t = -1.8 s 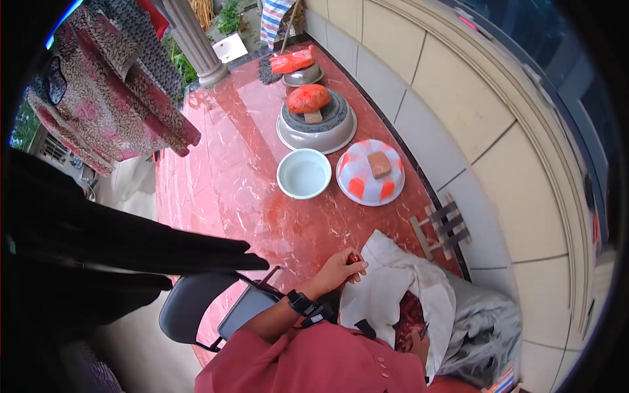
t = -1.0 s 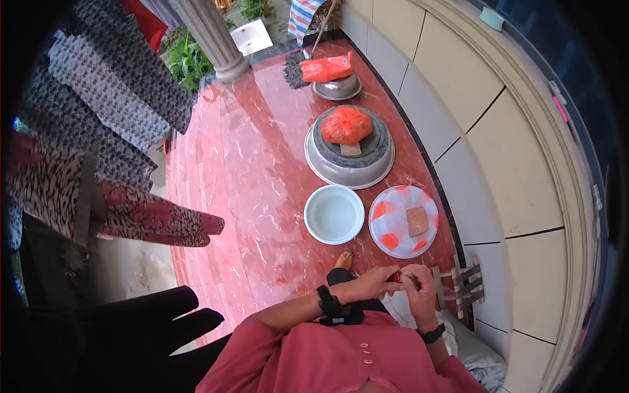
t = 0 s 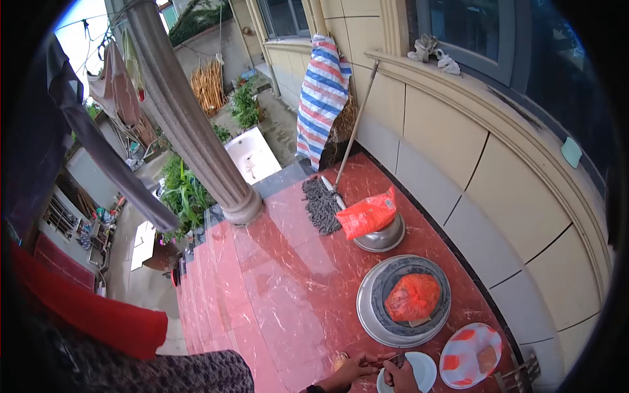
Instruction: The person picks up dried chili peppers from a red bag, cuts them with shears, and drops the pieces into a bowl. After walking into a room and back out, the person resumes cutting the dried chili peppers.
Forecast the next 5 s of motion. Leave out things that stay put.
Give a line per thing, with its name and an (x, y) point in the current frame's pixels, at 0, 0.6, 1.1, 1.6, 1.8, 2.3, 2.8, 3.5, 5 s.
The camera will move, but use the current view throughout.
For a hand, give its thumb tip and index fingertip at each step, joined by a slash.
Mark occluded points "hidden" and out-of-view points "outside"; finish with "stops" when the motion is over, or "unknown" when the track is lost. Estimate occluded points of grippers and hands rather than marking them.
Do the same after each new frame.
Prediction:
bunch of dried red chili peppers: (376, 364) (334, 266) (278, 204) (260, 149) (259, 126) (244, 105) (249, 91) (280, 91) (263, 74)
small blue-handled shears: (399, 361) (354, 253) (283, 184) (267, 136) (264, 115) (247, 96) (252, 86) (282, 87) (266, 75)
left hand: (375, 367)/(378, 361) (338, 270)/(341, 269) (277, 204)/(283, 203) (260, 150)/(264, 150) (256, 127)/(260, 127) (243, 103)/(247, 106) (248, 90)/(251, 92) (279, 90)/(281, 92) (263, 74)/(263, 74)
right hand: (390, 359)/(385, 357) (342, 257)/(342, 258) (274, 187)/(273, 189) (262, 138)/(262, 140) (259, 116)/(259, 118) (244, 97)/(244, 98) (249, 87)/(249, 88) (280, 88)/(280, 89) (265, 74)/(264, 75)

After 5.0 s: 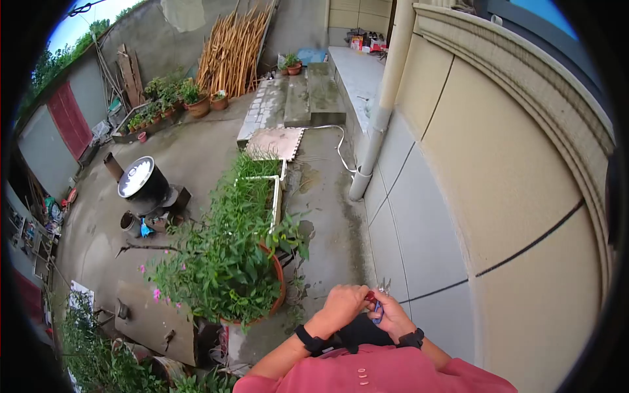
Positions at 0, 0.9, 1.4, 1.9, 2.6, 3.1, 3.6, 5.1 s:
bunch of dried red chili peppers: (370, 297) (312, 95) (340, 67) (340, 51) (356, 31) (374, 27) (379, 19) (408, 24)
small blue-handled shears: (379, 303) (352, 98) (345, 69) (342, 48) (359, 29) (378, 26) hidden hidden
left hand: (368, 301)/(364, 296) (315, 94)/(316, 98) (340, 66)/(339, 69) (341, 50)/(342, 53) (356, 30)/(357, 33) (373, 25)/(374, 27) (378, 18)/(378, 19) (407, 23)/(407, 24)
right hand: (374, 288)/(371, 292) (315, 89)/(314, 91) (343, 67)/(342, 68) (341, 48)/(341, 47) (357, 28)/(357, 29) (376, 25)/(375, 26) (381, 16)/(380, 17) (412, 21)/(413, 24)

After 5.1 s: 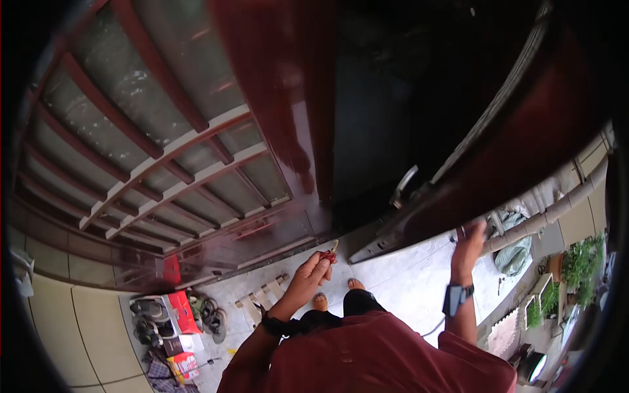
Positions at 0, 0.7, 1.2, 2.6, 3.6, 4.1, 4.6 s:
bunch of dried red chili peppers: (328, 257) (449, 196) (427, 121) (341, 16) (342, 7) (354, 3) (352, 4)
small blue-handled shears: hidden (470, 199) (438, 116) (346, 16) (347, 5) (360, 1) (358, 1)
dark red door with window grille: (491, 172) (517, 202) (517, 202) hidden hidden hidden hidden
left hand: (326, 261)/(335, 263) (446, 197)/(442, 200) (428, 121)/(429, 127) (336, 14)/(343, 19) (341, 6)/(344, 9) (353, 2)/(354, 3) (352, 4)/(352, 4)
right hand: (485, 225)/(467, 222) (459, 196)/(455, 193) (433, 115)/(434, 116) (342, 17)/(342, 18) (342, 4)/(342, 5) outside/(355, 1) (354, 0)/(353, 2)

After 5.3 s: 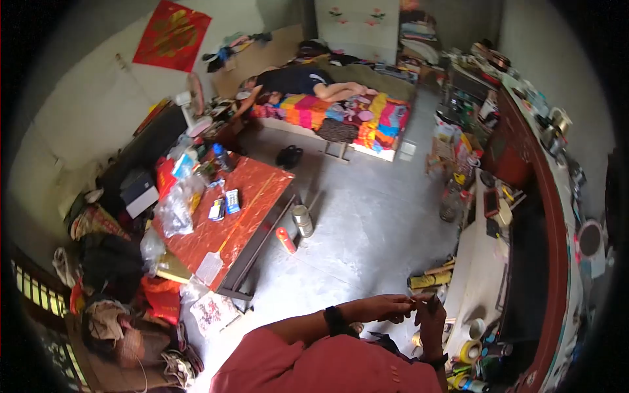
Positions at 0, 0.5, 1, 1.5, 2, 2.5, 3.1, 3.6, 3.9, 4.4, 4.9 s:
bunch of dried red chili peppers: (411, 304) (401, 291) (346, 242) (272, 142) (275, 115) (273, 112) (273, 144) (260, 242) (215, 321) outside hidden
small blue-handled shears: (432, 305) (422, 280) (362, 231) (300, 125) hidden hidden hidden (240, 225) (200, 306) outside hidden
red-handled scissors: hidden hidden hidden hidden (269, 78) (262, 92) (252, 114) (253, 241) (208, 323) outside hidden
left hand: (407, 301)/(413, 309) (398, 293)/(404, 297) (353, 248)/(356, 248) (276, 140)/(278, 143) (275, 113)/(277, 116) (274, 108)/(276, 111) (275, 140)/(275, 141) (260, 236)/(260, 236) (213, 317)/(215, 314) outside unknown
right hand: (419, 303)/(417, 301) (410, 284)/(406, 285) (355, 237)/(350, 237) (296, 128)/(295, 131) (277, 86)/(275, 83) (273, 87)/(270, 85) (254, 106)/(254, 109) (247, 231)/(247, 239) (201, 315)/(200, 316) outside unknown

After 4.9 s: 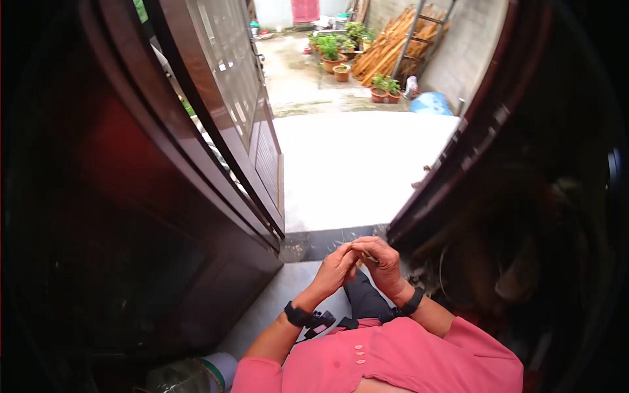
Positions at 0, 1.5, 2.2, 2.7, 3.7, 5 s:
bunch of dried red chili peppers: hidden hidden hidden (371, 67) (383, 94) (242, 41)
small blue-handled shears: (370, 256) (265, 44) hidden hidden hidden (245, 38)
red-handled scissors: (346, 249) (324, 55) (362, 52) (373, 59) (378, 88) (240, 38)
dark red door with window grille: (241, 108) (223, 80) (293, 74) (353, 99) (354, 120) hidden
left hand: (355, 249)/(362, 253) (324, 57)/(327, 60) (357, 54)/(361, 58) (371, 65)/(372, 68) (382, 93)/(382, 93) (241, 40)/(244, 42)
right hand: (359, 253)/(357, 245) (264, 42)/(263, 49) (319, 35)/(318, 41) (390, 77)/(385, 85) (365, 86)/(364, 92) (242, 40)/(242, 41)

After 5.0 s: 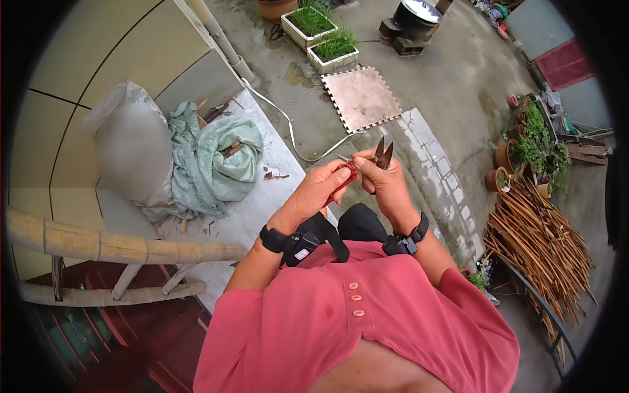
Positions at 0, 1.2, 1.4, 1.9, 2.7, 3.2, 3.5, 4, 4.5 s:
bunch of dried red chili peppers: (346, 175) (280, 29) (269, 14) outside outside outside outside outside outside
small blue-handled shears: (382, 158) (279, 12) (274, 6) outside outside outside outside outside outside
red-handled scissors: (350, 165) (284, 25) (289, 2) outside outside outside outside outside outside
left hand: (349, 167)/(356, 175) (283, 20)/(287, 22) (269, 8)/(273, 8) outside outside outside outside outside outside
right hand: (359, 158)/(355, 159) (289, 21)/(286, 18) (275, 7)/(273, 4) outside outside outside outside outside outside

